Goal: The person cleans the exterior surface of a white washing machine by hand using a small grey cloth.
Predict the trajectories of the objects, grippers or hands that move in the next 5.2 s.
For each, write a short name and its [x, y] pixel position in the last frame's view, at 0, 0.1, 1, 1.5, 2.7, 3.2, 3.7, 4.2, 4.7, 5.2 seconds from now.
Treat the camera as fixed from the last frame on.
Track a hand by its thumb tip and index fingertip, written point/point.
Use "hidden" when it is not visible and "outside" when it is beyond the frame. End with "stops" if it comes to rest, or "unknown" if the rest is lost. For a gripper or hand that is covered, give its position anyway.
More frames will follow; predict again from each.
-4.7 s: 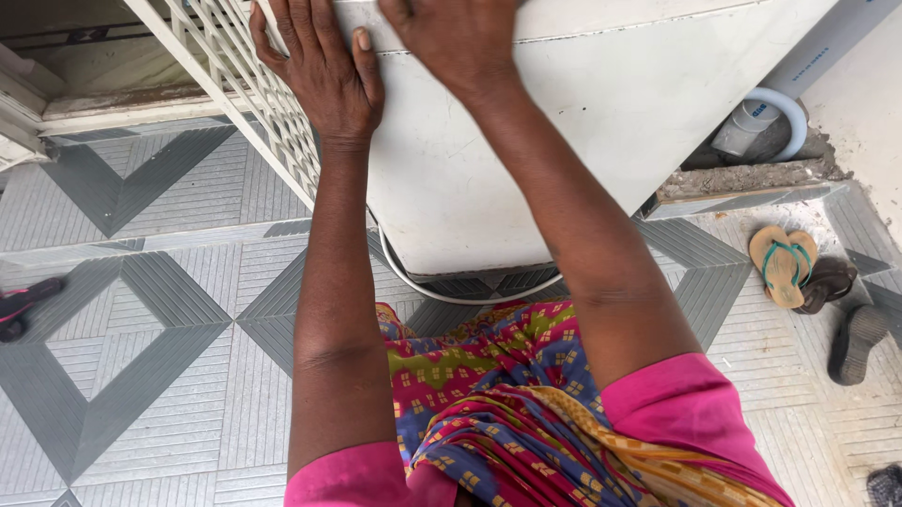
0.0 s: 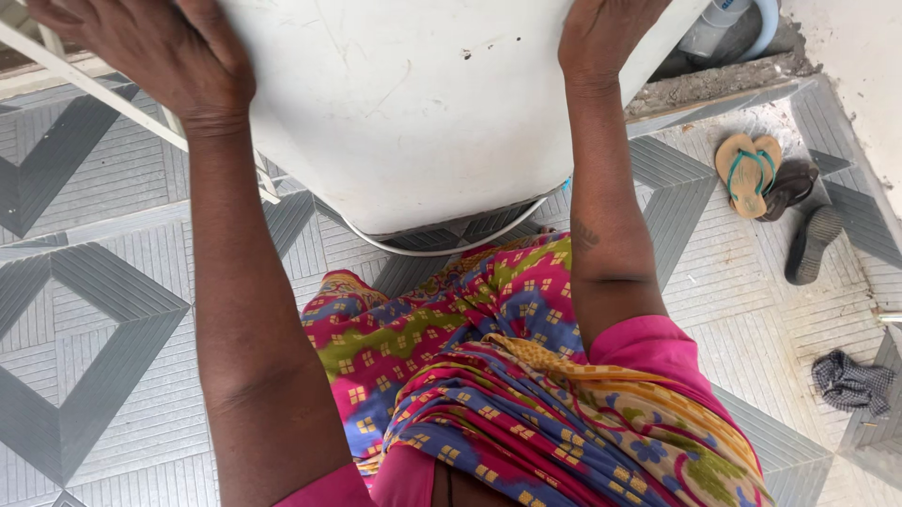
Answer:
small grey cloth: hidden hidden [571, 79] [430, 117] outside outside [357, 146] [523, 14] [528, 15] [368, 132]
left hand: [189, 1]/outside outside [125, 102]/[34, 68] [378, 198]/[362, 168] [344, 175]/[314, 136] [331, 176]/[302, 135] [319, 179]/[278, 145] [325, 175]/[287, 145] [321, 174]/[287, 139] [327, 168]/[283, 144]

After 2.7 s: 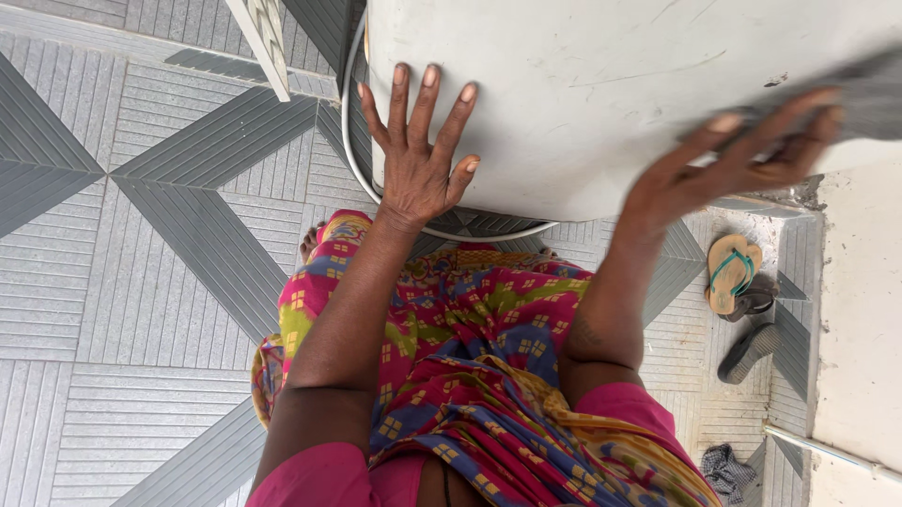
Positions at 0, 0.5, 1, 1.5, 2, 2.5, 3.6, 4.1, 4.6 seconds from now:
small grey cloth: [832, 106] [832, 112] [493, 121] [808, 115] [815, 122] [518, 115] [720, 97] [482, 122] [436, 96]
left hand: [480, 159]/[473, 95] [468, 153]/[459, 86] [458, 153]/[437, 90] [461, 149]/[442, 92] [458, 145]/[440, 82] [462, 138]/[431, 85] [460, 130]/[442, 102] [491, 179]/[500, 150] [487, 149]/[477, 83]
right hand: [713, 128]/[781, 103] [727, 136]/[810, 116] [457, 176]/[460, 134] [676, 132]/[773, 145] [704, 141]/[805, 131] [478, 172]/[505, 122] [598, 142]/[667, 106] [498, 187]/[497, 166] [679, 159]/[783, 150]

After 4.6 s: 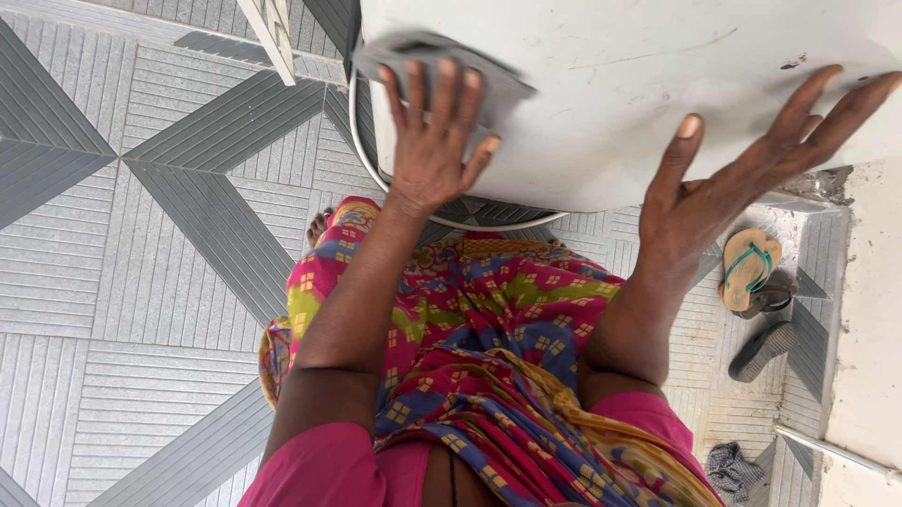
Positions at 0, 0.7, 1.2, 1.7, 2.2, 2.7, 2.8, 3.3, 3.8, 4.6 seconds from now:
small grey cloth: [444, 73] [462, 84] [420, 57] [545, 107] [800, 91] [830, 114] [835, 127] [524, 77] [534, 95] [594, 65]
left hand: [496, 129]/[487, 58] [510, 150]/[502, 92] [473, 123]/[446, 72] [542, 189]/[559, 153] [500, 145]/[520, 111] [492, 133]/[504, 101] [498, 141]/[508, 108] [521, 160]/[534, 116] [530, 168]/[540, 127] [500, 154]/[514, 123]
right hand: [700, 140]/[816, 129] [663, 148]/[774, 109] [663, 148]/[774, 106] [534, 156]/[550, 119] [717, 137]/[826, 123] [779, 143]/[872, 129] [802, 141]/[895, 135] [618, 142]/[619, 105] [603, 151]/[595, 127] [557, 143]/[574, 94]

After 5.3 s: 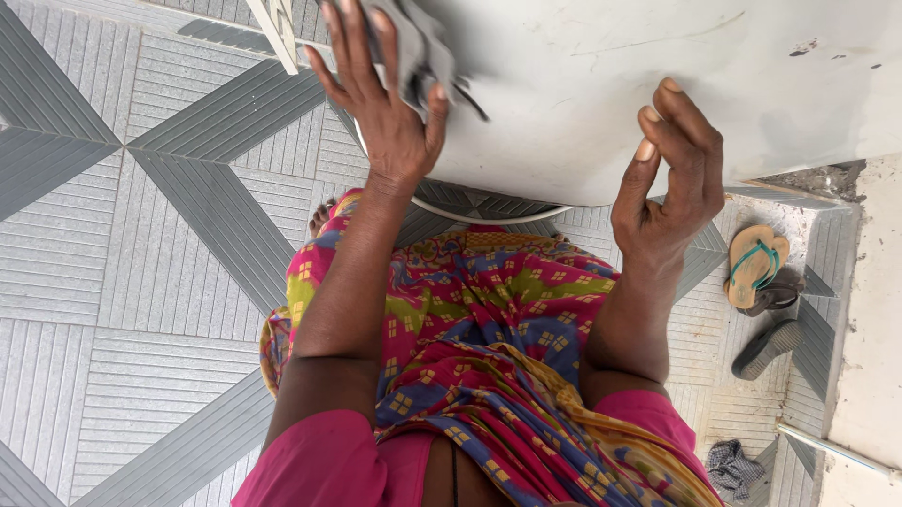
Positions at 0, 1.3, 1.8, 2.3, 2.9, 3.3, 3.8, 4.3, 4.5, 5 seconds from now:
small grey cloth: [416, 49] [534, 78] [466, 53] [802, 87] [634, 80] [506, 48] [576, 85] outside [649, 89] outside
left hand: [441, 94]/[396, 23] [518, 148]/[534, 115] [494, 119]/[483, 75] [515, 144]/[526, 96] [508, 143]/[529, 116] [487, 105]/[481, 59] [529, 142]/[547, 104] [484, 104]/[484, 55] [490, 110]/[493, 55] [476, 109]/[476, 49]
right hand: [655, 139]/[645, 119] [555, 147]/[549, 112] [601, 157]/[576, 136] [758, 143]/[835, 113] [561, 147]/[607, 86] [655, 151]/[658, 115] [570, 151]/[559, 115] [837, 144]/outside [556, 131]/[612, 89] outside

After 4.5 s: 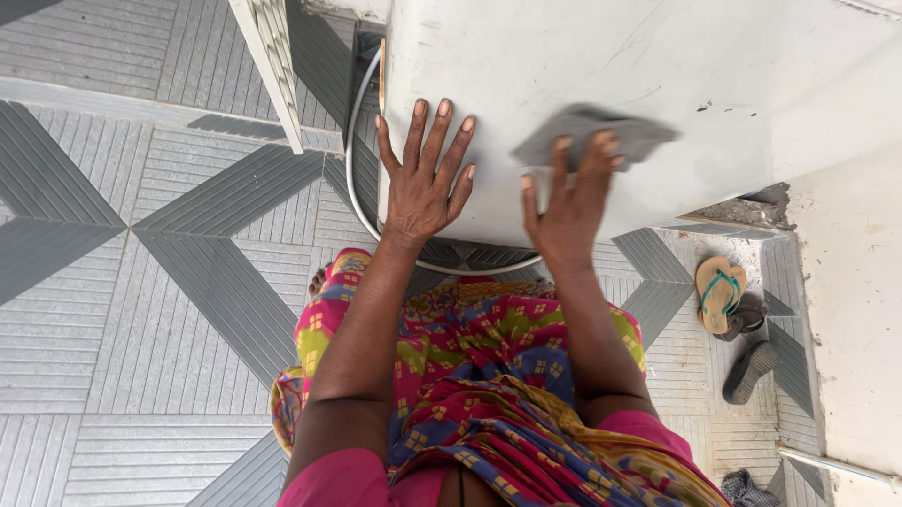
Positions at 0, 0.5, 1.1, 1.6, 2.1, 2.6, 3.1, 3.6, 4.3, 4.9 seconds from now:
small grey cloth: [595, 137] [684, 7] [593, 21] [495, 177] [707, 89] [581, 179] [784, 178] [741, 166] [627, 159] [535, 153]
left hand: [472, 165]/[469, 124] [460, 166]/[456, 120] [455, 164]/[440, 116] [467, 163]/[466, 122] [479, 166]/[473, 119] [477, 167]/[464, 120] [477, 175]/[449, 133] [477, 164]/[440, 121] [486, 166]/[443, 126] [481, 181]/[453, 125]
right hand: [528, 177]/[566, 140] [584, 46]/outside [516, 78]/[526, 11] [452, 213]/[452, 186] [598, 131]/[642, 91] [522, 208]/[540, 179] [731, 186]/[768, 180] [681, 181]/[732, 163] [740, 178]/[768, 179] [531, 177]/[520, 166]

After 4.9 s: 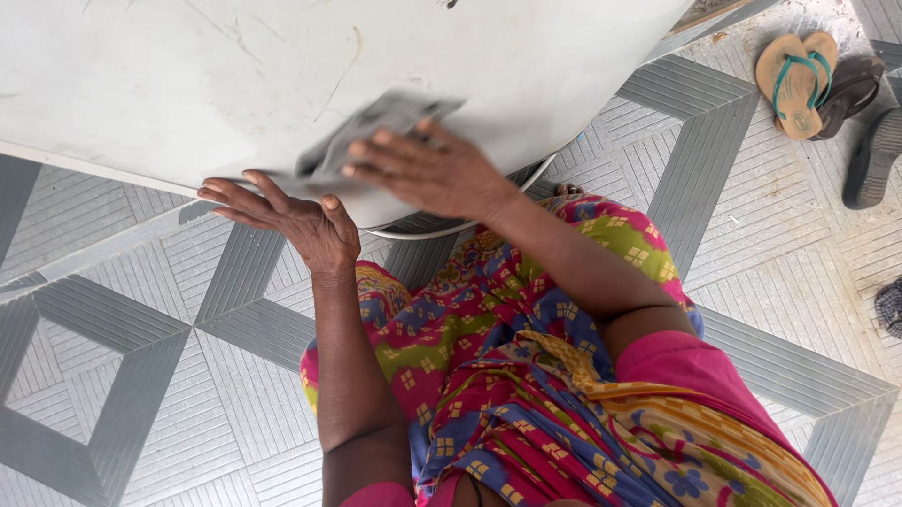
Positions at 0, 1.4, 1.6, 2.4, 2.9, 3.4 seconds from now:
small grey cloth: [374, 137] [276, 148] [414, 127] [416, 76] outside [407, 125]
left hand: [330, 204]/[252, 177] [367, 188]/[310, 148] [438, 205]/[433, 162] [341, 188]/[296, 158] [334, 187]/[288, 148] [358, 167]/[318, 128]
right hand: [396, 157]/[354, 169] [551, 57]/[563, 24] [400, 173]/[390, 157] [395, 152]/[379, 114] [642, 14]/outside [391, 182]/[366, 146]

